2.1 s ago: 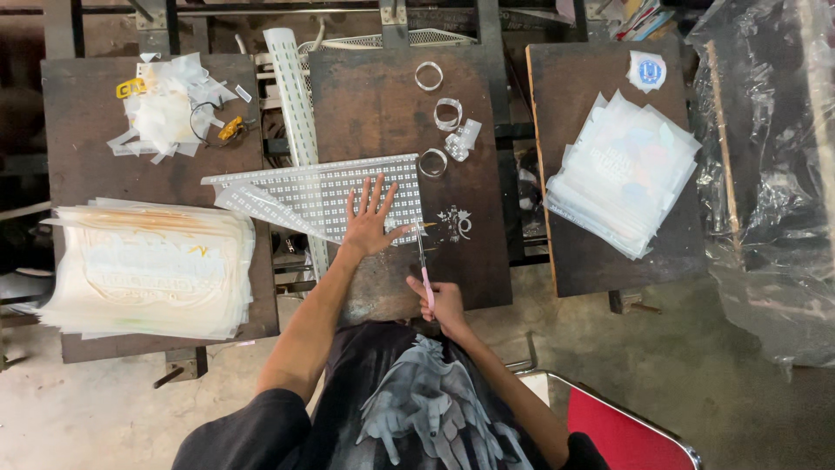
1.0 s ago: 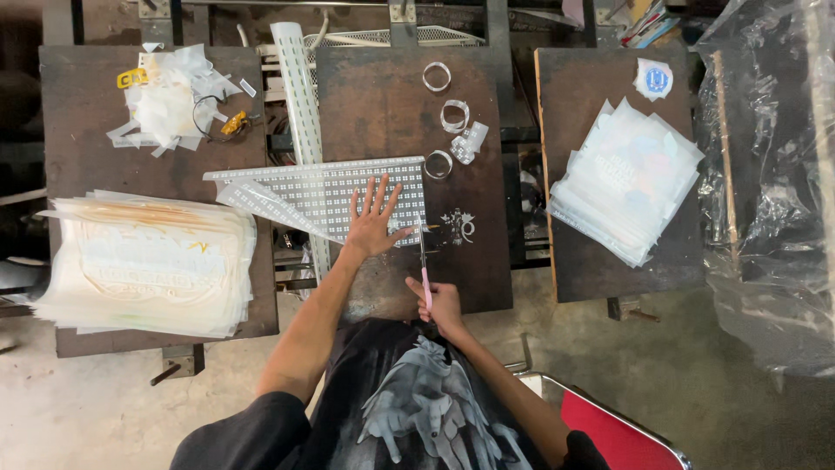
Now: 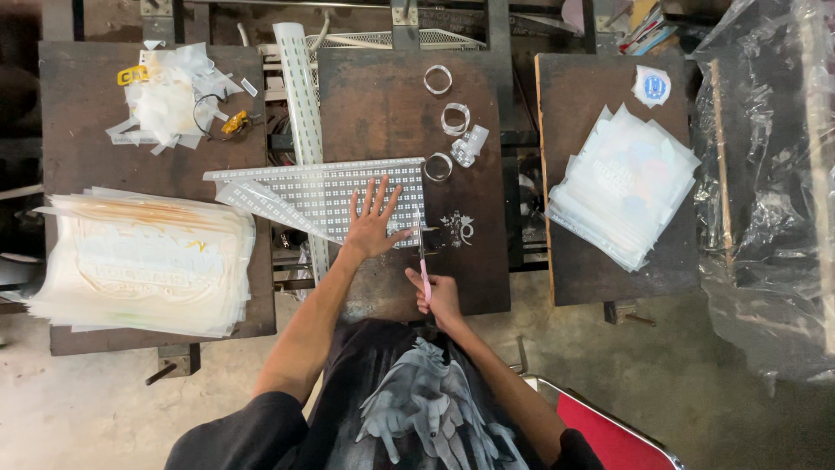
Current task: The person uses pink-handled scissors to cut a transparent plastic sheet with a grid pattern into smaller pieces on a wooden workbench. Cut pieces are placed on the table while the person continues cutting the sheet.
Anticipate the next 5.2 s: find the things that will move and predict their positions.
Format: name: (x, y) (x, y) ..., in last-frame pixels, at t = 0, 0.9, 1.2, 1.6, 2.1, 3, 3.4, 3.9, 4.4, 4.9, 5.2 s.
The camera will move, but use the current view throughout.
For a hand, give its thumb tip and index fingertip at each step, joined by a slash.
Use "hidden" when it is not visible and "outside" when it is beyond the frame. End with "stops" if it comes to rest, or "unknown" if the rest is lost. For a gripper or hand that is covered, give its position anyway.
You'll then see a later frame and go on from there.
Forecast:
pink-handled scissors: (424, 270) (422, 266) (424, 264) (424, 262) (421, 262) (422, 257) (422, 254) (423, 253) (422, 248) (420, 246) (421, 241)
left hand: (412, 232)/(401, 187) (413, 234)/(401, 186) (413, 233)/(401, 186) (414, 233)/(401, 186) (413, 234)/(401, 186) (413, 233)/(402, 185) (414, 234)/(402, 186) (414, 235)/(402, 186) (412, 235)/(401, 186) (413, 236)/(400, 183) (406, 239)/(400, 168)
right hand: (403, 269)/(418, 288) (403, 266)/(415, 283) (404, 262)/(419, 282) (404, 260)/(420, 280) (401, 260)/(416, 281) (404, 254)/(418, 275) (402, 253)/(416, 273) (403, 252)/(417, 273) (402, 247)/(418, 268) (402, 246)/(417, 267) (403, 241)/(416, 261)

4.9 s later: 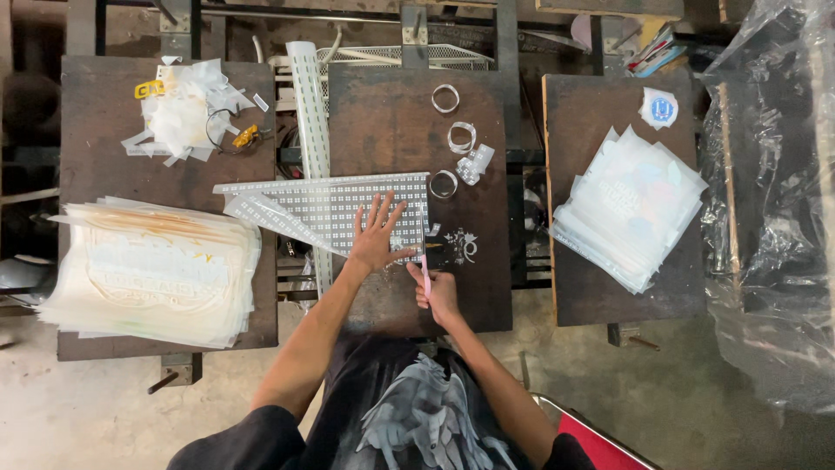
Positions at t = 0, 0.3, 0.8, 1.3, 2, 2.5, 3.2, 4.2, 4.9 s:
pink-handled scissors: (424, 264) (425, 259) (424, 256) (426, 255) (423, 251) (423, 248) (424, 245) (424, 233) (423, 229)
transparent grid-patterned plastic sheet: (334, 215) (334, 208) (334, 202) (334, 200) (336, 201) (335, 197) stops
left hand: (417, 253)/(405, 200) (410, 256)/(406, 185) (408, 254)/(405, 183) (408, 252)/(406, 180) stops
right hand: (405, 263)/(420, 284) (407, 258)/(419, 278) (406, 255)/(421, 278) (405, 255)/(420, 277) (405, 252)/(418, 271) (406, 251)/(417, 269) (406, 248)/(418, 265) (404, 238)/(417, 255) (405, 231)/(415, 250)

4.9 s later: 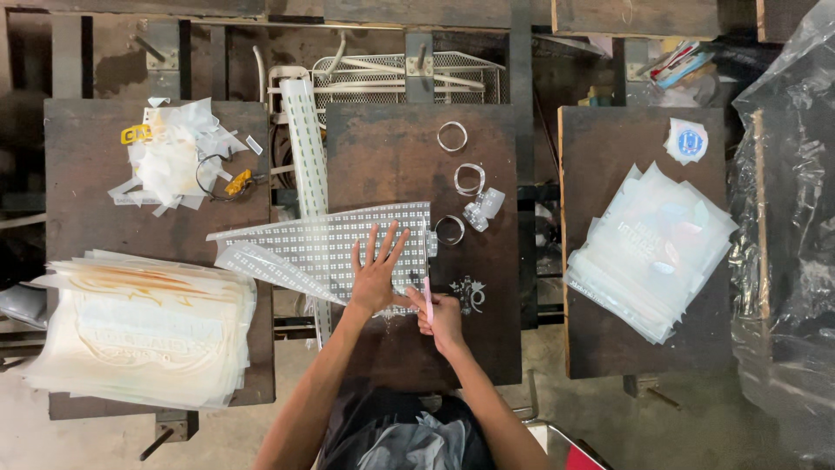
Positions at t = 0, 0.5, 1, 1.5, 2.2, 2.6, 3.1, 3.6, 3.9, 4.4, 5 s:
pink-handled scissors: (427, 286) (427, 282) (428, 276) (427, 275) (428, 270) (429, 267) (430, 266) (432, 271) (441, 290) (444, 274) (441, 264)
right hand: (407, 289)/(418, 308) (406, 284)/(417, 304) (408, 279)/(422, 299) (406, 277)/(420, 299) (407, 272)/(422, 293) (409, 270)/(426, 290) (409, 271)/(426, 291) (415, 274)/(426, 297) (425, 300)/(435, 322) (428, 277)/(434, 304) (427, 268)/(437, 296)

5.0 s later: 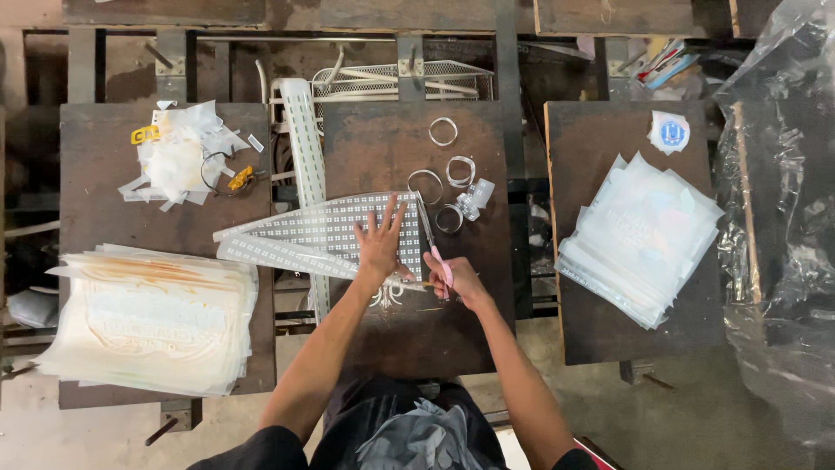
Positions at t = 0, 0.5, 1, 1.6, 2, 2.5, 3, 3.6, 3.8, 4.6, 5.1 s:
pink-handled scissors: (434, 249) (432, 235) (451, 234) (462, 255) (439, 258) (436, 277) (432, 239) (432, 236) (434, 235) (436, 232) (441, 247)
left hand: (408, 280)/(404, 203) (409, 280)/(408, 201) (408, 280)/(410, 200) (407, 281)/(416, 198) (407, 280)/(412, 200) (403, 214)/(413, 194) (411, 242)/(403, 201) (411, 246)/(411, 198) (412, 245)/(412, 198) (413, 246)/(405, 211) (406, 266)/(398, 230)
right hand: (421, 253)/(432, 281) (419, 237)/(427, 265) (435, 231)/(440, 263) (440, 260)/(448, 291) (423, 262)/(437, 290) (418, 288)/(437, 311) (419, 243)/(431, 269) (415, 249)/(438, 266) (417, 248)/(439, 266) (419, 240)/(436, 258) (419, 276)/(442, 287)

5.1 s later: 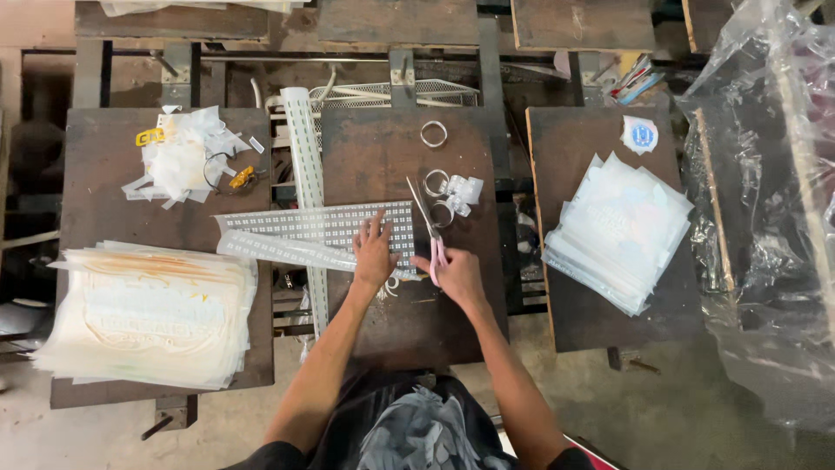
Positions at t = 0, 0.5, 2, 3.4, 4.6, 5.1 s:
pink-handled scissors: (433, 235) (449, 315) (428, 140) (436, 196) (437, 238) (444, 258)
transparent grid-patterned plastic sheet: (327, 238) (327, 252) (331, 222) (330, 233) (330, 248) (345, 253)
curled plastic strip: (436, 183) (436, 183) (452, 147) (435, 132) stops
left hand: (400, 257)/(392, 224) (396, 291)/(384, 246) (413, 243)/(410, 192) (408, 260)/(402, 221) (405, 308)/(395, 269) (402, 287)/(411, 275)
right hand: (413, 262)/(435, 273) (428, 338)/(444, 349) (434, 158)/(444, 145) (424, 221)/(440, 216) (415, 266)/(440, 263) (415, 274)/(428, 283)

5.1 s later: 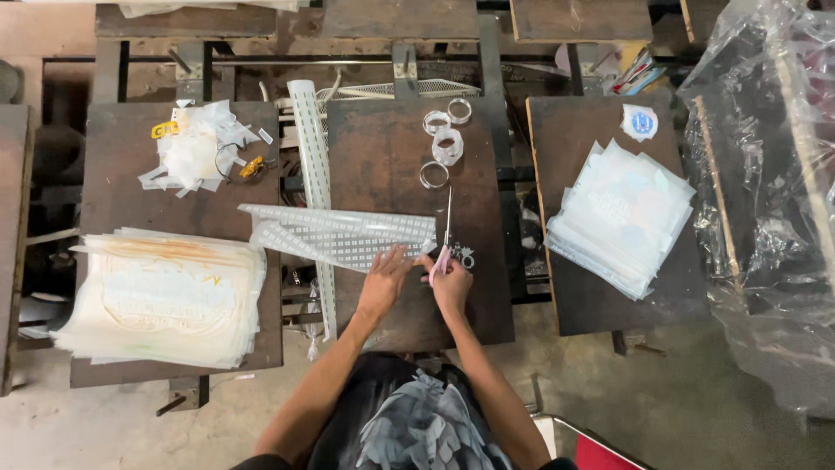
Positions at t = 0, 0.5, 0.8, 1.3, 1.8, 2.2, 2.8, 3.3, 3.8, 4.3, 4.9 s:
pink-handled scissors: (446, 243) (458, 241) (450, 246) (441, 254) (452, 282) (453, 323) (441, 331) stops
left hand: (406, 272)/(414, 260) (418, 262)/(419, 256) (399, 263)/(398, 219) (388, 275)/(378, 237) (388, 269)/(413, 216) (427, 270)/(413, 215) (424, 282)/(409, 219) stops
right hand: (417, 258)/(430, 268) (430, 251)/(443, 262) (431, 268)/(439, 266) (426, 274)/(434, 273) (429, 304)/(443, 306) (435, 337)/(445, 362) (429, 340)/(435, 366) (424, 339)/(439, 360) (421, 341)/(435, 361) stops

